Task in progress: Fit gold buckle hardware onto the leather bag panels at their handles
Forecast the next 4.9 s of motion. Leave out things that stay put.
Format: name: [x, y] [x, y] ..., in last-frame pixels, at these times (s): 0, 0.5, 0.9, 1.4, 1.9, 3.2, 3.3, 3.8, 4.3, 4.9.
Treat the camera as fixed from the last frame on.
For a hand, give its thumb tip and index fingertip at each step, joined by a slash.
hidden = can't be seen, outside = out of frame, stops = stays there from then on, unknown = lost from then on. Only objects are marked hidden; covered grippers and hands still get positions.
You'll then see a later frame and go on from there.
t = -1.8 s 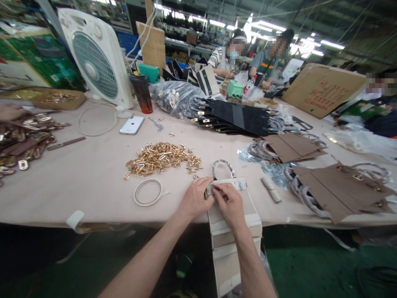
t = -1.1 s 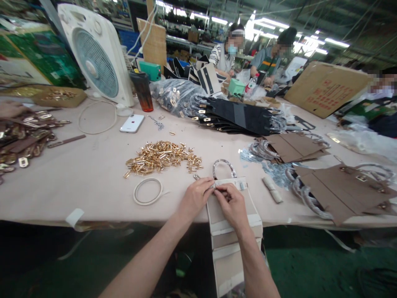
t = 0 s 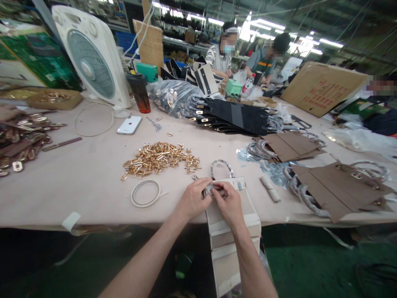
beige leather bag panel with handle: [230, 225] [235, 224] [233, 225] [234, 224] [233, 212] [238, 211] [239, 212] [240, 213] [239, 212] [236, 213]
wrapped cylindrical pressing tool: [270, 189] [270, 189] [270, 189] [270, 189] [270, 189] [270, 189] [270, 189] [270, 189] [271, 184] [256, 181]
left hand: [208, 194]/[215, 182] [221, 194]/[227, 186] [230, 192]/[232, 184] [228, 189]/[231, 185] [227, 184]/[230, 181] [234, 185]/[238, 179] [236, 186]/[238, 179] [239, 186]/[243, 182] stops
right hand: [215, 190]/[213, 185] [254, 194]/[252, 191] [234, 190]/[229, 183] [236, 190]/[230, 183] [243, 182]/[243, 174] [242, 180]/[238, 176] [242, 179]/[239, 175] [251, 183]/[250, 172] [278, 175]/[273, 170] [277, 169]/[267, 178]

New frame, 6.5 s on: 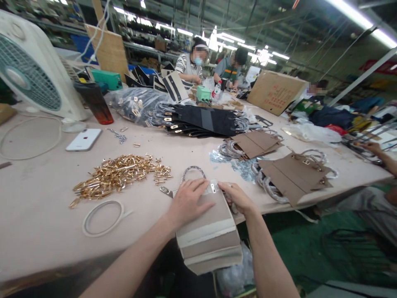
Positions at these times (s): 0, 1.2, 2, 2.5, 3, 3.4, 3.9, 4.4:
beige leather bag panel with handle: [206, 223] [208, 231] [206, 234] stops
wrapped cylindrical pressing tool: [231, 203] [232, 203] [236, 195] [219, 192] [217, 190] [217, 186] [223, 190] [224, 189]
left hand: [213, 203]/[211, 183] [218, 203]/[216, 192] [218, 204]/[216, 195] stops
right hand: [219, 184]/[219, 194] [219, 193]/[220, 193] [241, 176]/[237, 186] [221, 175]/[221, 190] [214, 177]/[216, 191] [217, 168]/[218, 180] [227, 174]/[226, 187] [221, 180]/[223, 194]

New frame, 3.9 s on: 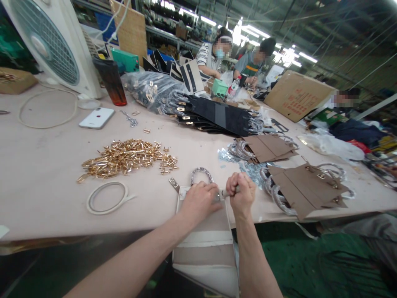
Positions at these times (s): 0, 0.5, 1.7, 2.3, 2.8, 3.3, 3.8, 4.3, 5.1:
wrapped cylindrical pressing tool: [232, 190] [233, 190] [225, 197] [215, 195] [209, 189] [210, 188] [208, 185] [215, 188] [212, 187]
left hand: [220, 206]/[219, 192] [220, 205]/[219, 194] [203, 198]/[205, 193] [202, 195]/[204, 192] [201, 194]/[202, 192] [202, 197]/[202, 192] [203, 198]/[203, 194] [205, 200]/[205, 193] [205, 198]/[206, 194]
right hand: [239, 174]/[235, 188] [232, 180]/[231, 195] [239, 180]/[231, 194] [227, 182]/[221, 196] [214, 173]/[211, 187] [219, 169]/[216, 183] [209, 163]/[209, 176] [221, 171]/[218, 185] [215, 173]/[214, 190]

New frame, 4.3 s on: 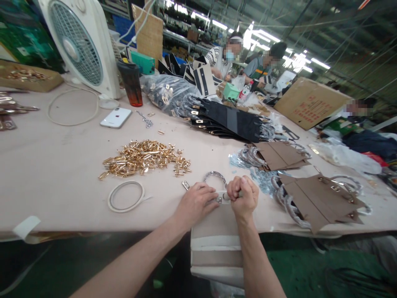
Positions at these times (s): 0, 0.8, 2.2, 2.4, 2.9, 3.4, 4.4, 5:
wrapped cylindrical pressing tool: [234, 195] [232, 194] [227, 198] [226, 197] [225, 190] [226, 196] [236, 197] [245, 213]
left hand: [220, 205]/[220, 198] [221, 203]/[221, 199] [220, 207]/[220, 202] [219, 209]/[220, 201] [221, 211]/[220, 197] [219, 209]/[219, 199] [222, 212]/[220, 195] [213, 218]/[214, 189]
right hand: [240, 178]/[236, 192] [235, 180]/[233, 197] [224, 186]/[223, 201] [222, 183]/[221, 196] [225, 168]/[224, 181] [228, 182]/[226, 196] [241, 187]/[235, 203] [263, 198]/[255, 213]

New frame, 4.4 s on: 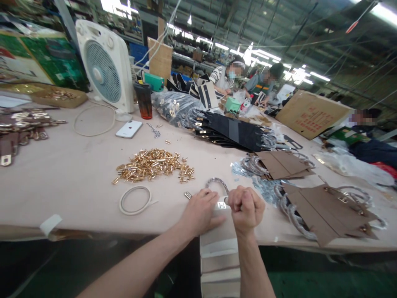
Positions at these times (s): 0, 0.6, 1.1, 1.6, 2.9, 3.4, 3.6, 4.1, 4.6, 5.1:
wrapped cylindrical pressing tool: [236, 201] [245, 217] [220, 214] [216, 214] [216, 197] [209, 199] [211, 203] [210, 200] [238, 199] [263, 198]
left hand: [224, 218]/[222, 201] [215, 224]/[216, 195] [204, 213]/[210, 200] [204, 207]/[208, 199] [208, 218]/[208, 203] [207, 216]/[205, 206] [207, 217]/[206, 205] [206, 216]/[204, 207] [210, 219]/[210, 199] [206, 213]/[209, 199]
right hand: [240, 191]/[235, 207] [261, 203]/[255, 217] [232, 200]/[226, 214] [228, 203]/[222, 216] [224, 180]/[220, 191] [214, 184]/[212, 198] [215, 188]/[213, 203] [208, 188]/[208, 203] unknown

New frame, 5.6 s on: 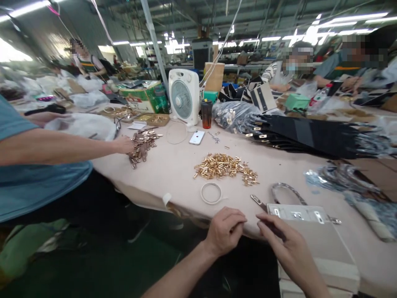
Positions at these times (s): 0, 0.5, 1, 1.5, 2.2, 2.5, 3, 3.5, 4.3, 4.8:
white tape strip: [167, 199] [165, 200] [172, 226] [255, 234] [272, 247] [273, 246] [264, 241] [266, 241] [265, 239] [268, 236]
left hand: [243, 226]/[249, 224] [154, 199]/[156, 200] [175, 200]/[174, 206] [259, 231]/[259, 238] [281, 247]/[287, 253] [283, 245]/[287, 256] [283, 235]/[275, 245] [283, 234]/[276, 244] [280, 232]/[274, 240] [282, 235]/[285, 237]
right hand: [260, 226]/[257, 219] [225, 246]/[221, 238] [228, 246]/[223, 240] [285, 238]/[280, 233] [292, 253]/[288, 254] [294, 251]/[292, 254] [329, 277]/[326, 280] [334, 214]/[332, 218] [321, 214]/[317, 207] [314, 206]/[311, 205]

